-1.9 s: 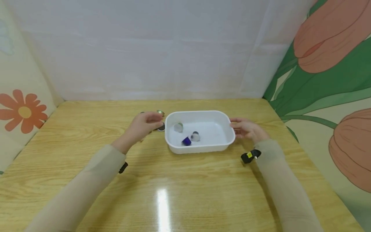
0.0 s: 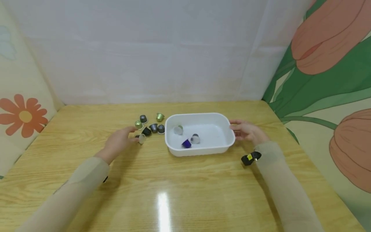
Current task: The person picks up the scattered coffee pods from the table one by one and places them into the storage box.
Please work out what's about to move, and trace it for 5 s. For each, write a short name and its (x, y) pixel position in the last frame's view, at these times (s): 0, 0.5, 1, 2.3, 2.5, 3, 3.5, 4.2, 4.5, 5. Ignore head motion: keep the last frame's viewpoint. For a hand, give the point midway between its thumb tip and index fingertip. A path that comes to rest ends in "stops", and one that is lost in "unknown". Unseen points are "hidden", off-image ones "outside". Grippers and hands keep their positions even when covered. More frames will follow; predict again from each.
grey coffee pod: (140, 139) (140, 138) (141, 139) (147, 134) (150, 132) (157, 129) (162, 126) (173, 119) (179, 122) (184, 123)
left hand: (133, 135) (136, 136) (137, 140) (142, 134) (145, 133) (151, 129) (157, 126) (168, 119) (172, 121) (179, 123)

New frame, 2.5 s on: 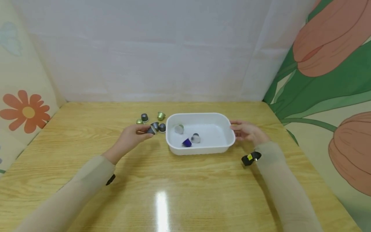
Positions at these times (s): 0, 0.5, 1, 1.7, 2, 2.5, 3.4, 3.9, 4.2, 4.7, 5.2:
grey coffee pod: (151, 131) (158, 128) (163, 125) (174, 118) (180, 121) (185, 123) (190, 119) (193, 129) stops
left hand: (146, 131) (152, 128) (158, 125) (169, 118) (174, 120) (180, 122) (184, 119) (179, 118) (172, 116) (159, 115) (147, 120)

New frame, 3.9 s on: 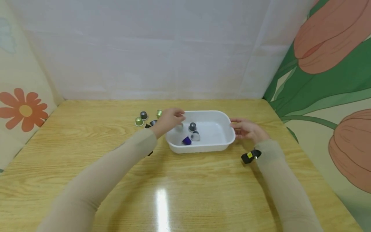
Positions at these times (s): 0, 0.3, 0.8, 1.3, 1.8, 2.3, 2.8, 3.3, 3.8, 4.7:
left hand: (178, 116) (171, 114) (158, 113) (146, 118) (142, 124) (142, 125) (143, 127) (144, 128) (142, 128) (147, 129)

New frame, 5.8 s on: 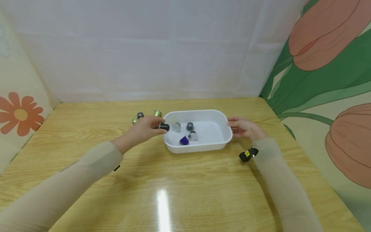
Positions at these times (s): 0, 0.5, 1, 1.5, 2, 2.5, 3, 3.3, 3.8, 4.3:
black coffee pod: (164, 127) (174, 128) (181, 127) (188, 128) (198, 132) (203, 132) (203, 141) stops
left hand: (160, 126) (169, 128) (176, 127) (184, 129) (193, 132) (199, 132) (197, 129) (190, 126) (171, 123) (152, 123)

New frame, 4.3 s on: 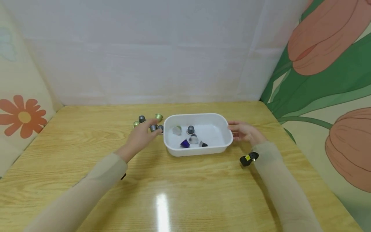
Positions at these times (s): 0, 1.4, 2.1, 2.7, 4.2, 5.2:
green coffee pod: (136, 124) (136, 124) (138, 123) (138, 124) (136, 132) (139, 132)
left hand: (153, 125) (132, 123) (133, 124) (133, 124) (132, 132) (135, 131)

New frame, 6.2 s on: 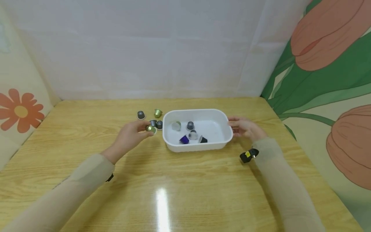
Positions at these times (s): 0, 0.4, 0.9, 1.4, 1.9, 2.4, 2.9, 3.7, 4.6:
green coffee pod: (151, 129) (157, 127) (165, 125) (172, 125) (181, 126) (189, 125) (194, 127) (198, 125) (201, 131)
left hand: (147, 129) (152, 127) (160, 125) (167, 125) (175, 126) (184, 125) (189, 126) (194, 124) (190, 123)

